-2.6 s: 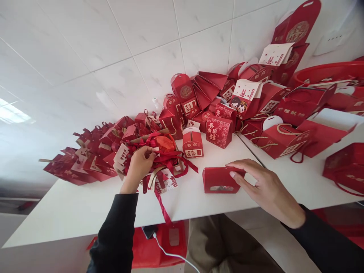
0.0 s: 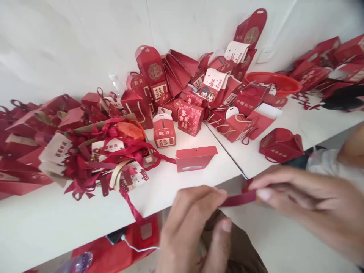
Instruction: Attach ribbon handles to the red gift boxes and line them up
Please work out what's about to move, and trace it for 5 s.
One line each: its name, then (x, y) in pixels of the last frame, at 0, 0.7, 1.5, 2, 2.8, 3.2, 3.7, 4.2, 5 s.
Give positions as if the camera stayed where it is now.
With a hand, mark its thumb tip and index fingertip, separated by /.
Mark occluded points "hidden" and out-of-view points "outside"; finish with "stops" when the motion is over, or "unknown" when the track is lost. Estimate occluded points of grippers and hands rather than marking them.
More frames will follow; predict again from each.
dark red handle strap: (239, 199) (227, 203) (245, 199) (235, 198) (227, 211) (223, 222) (240, 215) (233, 177) (254, 226)
left hand: (222, 217)/(226, 196) (224, 204)/(228, 197) (255, 206)/(260, 204) (235, 201)/(237, 199) (221, 193)/(224, 195) (220, 189)/(222, 195) (223, 190)/(222, 200) (229, 192)/(225, 193) (225, 196)/(226, 195)
right hand: (259, 190)/(257, 184) (227, 194)/(223, 195) (231, 187)/(235, 191) unknown

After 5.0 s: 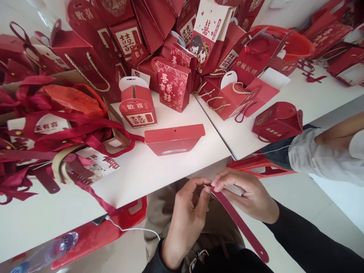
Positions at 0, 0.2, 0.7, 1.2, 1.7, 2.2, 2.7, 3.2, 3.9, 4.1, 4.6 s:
dark red handle strap: (239, 222) (239, 219) (239, 222) (242, 219) (237, 210) (240, 204) (193, 170) (189, 171) (189, 172) (187, 149) (193, 159)
left hand: (209, 186)/(210, 183) (211, 188)/(211, 189) (209, 188)/(210, 193) (212, 190)/(210, 196) (207, 185)/(207, 191) (153, 144)/(158, 137) (164, 153)/(169, 145) (165, 145)/(172, 139) (174, 144)/(175, 141) (181, 143)/(181, 140) (183, 149)/(185, 148)
right hand: (217, 188)/(216, 193) (218, 188)/(216, 195) (217, 189)/(215, 196) (217, 190)/(215, 197) (216, 187)/(216, 193) (219, 162)/(217, 170) (191, 136)/(181, 142) (188, 136)/(179, 144) (187, 131)/(179, 137) (190, 131)/(184, 138) (198, 126)/(162, 118)

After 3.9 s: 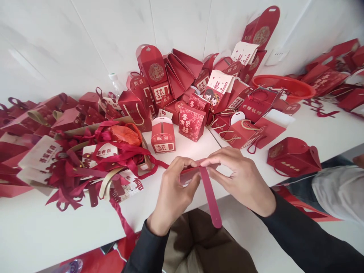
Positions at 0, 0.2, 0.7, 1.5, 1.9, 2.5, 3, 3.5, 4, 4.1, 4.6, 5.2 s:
plain red gift box with window: (196, 171) (197, 172) (200, 172) (190, 177) (195, 178) (204, 178) (200, 179) (200, 177) (202, 178) stops
dark red handle strap: (210, 197) (208, 176) (212, 186) (206, 214) (225, 185) (210, 166) (213, 174) (213, 175) (217, 184) (216, 182) stops
left hand: (196, 171)/(197, 169) (201, 171)/(202, 168) (204, 176)/(205, 175) (199, 177)/(203, 175) (203, 177)/(204, 175) (204, 182)/(202, 182) (204, 183)/(204, 184) (206, 184)/(205, 184) (204, 183)/(202, 178) (205, 183)/(205, 181) (205, 183)/(204, 185) (204, 185)/(202, 182)
right hand: (208, 162)/(202, 166) (211, 162)/(205, 167) (218, 160)/(197, 156) (209, 194)/(199, 206) (212, 179)/(205, 179) (218, 157)/(204, 156) (208, 169)/(196, 170) (207, 169)/(203, 174) (213, 181)/(204, 181) (216, 182)/(206, 177) (217, 183)/(208, 179) (212, 179)/(207, 176)

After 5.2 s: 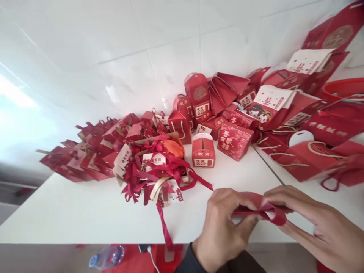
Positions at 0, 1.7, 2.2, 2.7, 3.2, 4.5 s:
plain red gift box with window: (255, 206) (105, 91) (147, 122) (148, 120) hidden hidden
dark red handle strap: (274, 215) (144, 93) hidden hidden hidden hidden
red floral gift box with lettering: (234, 140) (234, 140) (234, 140) (234, 140) (250, 155) (244, 180)
left hand: (258, 215)/(256, 211) (89, 81)/(86, 93) (151, 117)/(136, 110) (164, 113)/(152, 113) (228, 177)/(230, 172) (120, 126)/(122, 121)
right hand: (270, 210)/(261, 205) (261, 200)/(251, 193) unknown

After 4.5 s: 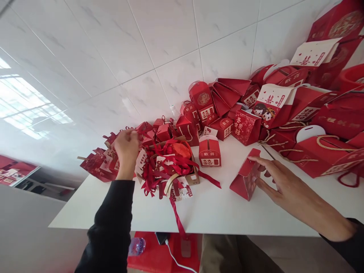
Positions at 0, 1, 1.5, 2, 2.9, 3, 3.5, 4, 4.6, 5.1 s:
red floral gift box with lettering: (246, 176) (247, 176) (249, 178) (252, 182) (254, 179) stops
red handle strap with gold stud: hidden (165, 160) (181, 164) (207, 171) (269, 244) (273, 248) outside outside outside outside
left hand: (138, 135)/(140, 131) (164, 157)/(160, 159) unknown
right hand: (256, 177)/(248, 158) (258, 175)/(250, 161) (259, 174)/(251, 158) (257, 175)/(258, 166) (273, 241)/(275, 251) (274, 240)/(274, 253) (274, 237)/(283, 266) outside/(261, 267) outside outside

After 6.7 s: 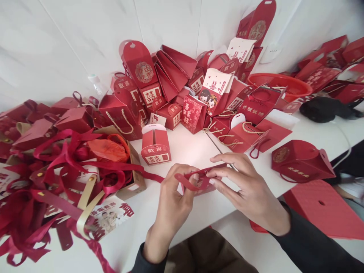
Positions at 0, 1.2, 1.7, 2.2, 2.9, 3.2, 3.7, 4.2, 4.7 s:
red handle strap with gold stud: (191, 183) outside outside (233, 242) (191, 190) (188, 168) (187, 164) (194, 159) (197, 160)
right hand: (214, 174)/(208, 176) outside outside (248, 260)/(240, 269) (215, 175)/(209, 180) (213, 171)/(210, 175) (212, 172)/(209, 175) (211, 167)/(208, 170) (214, 157)/(201, 155)

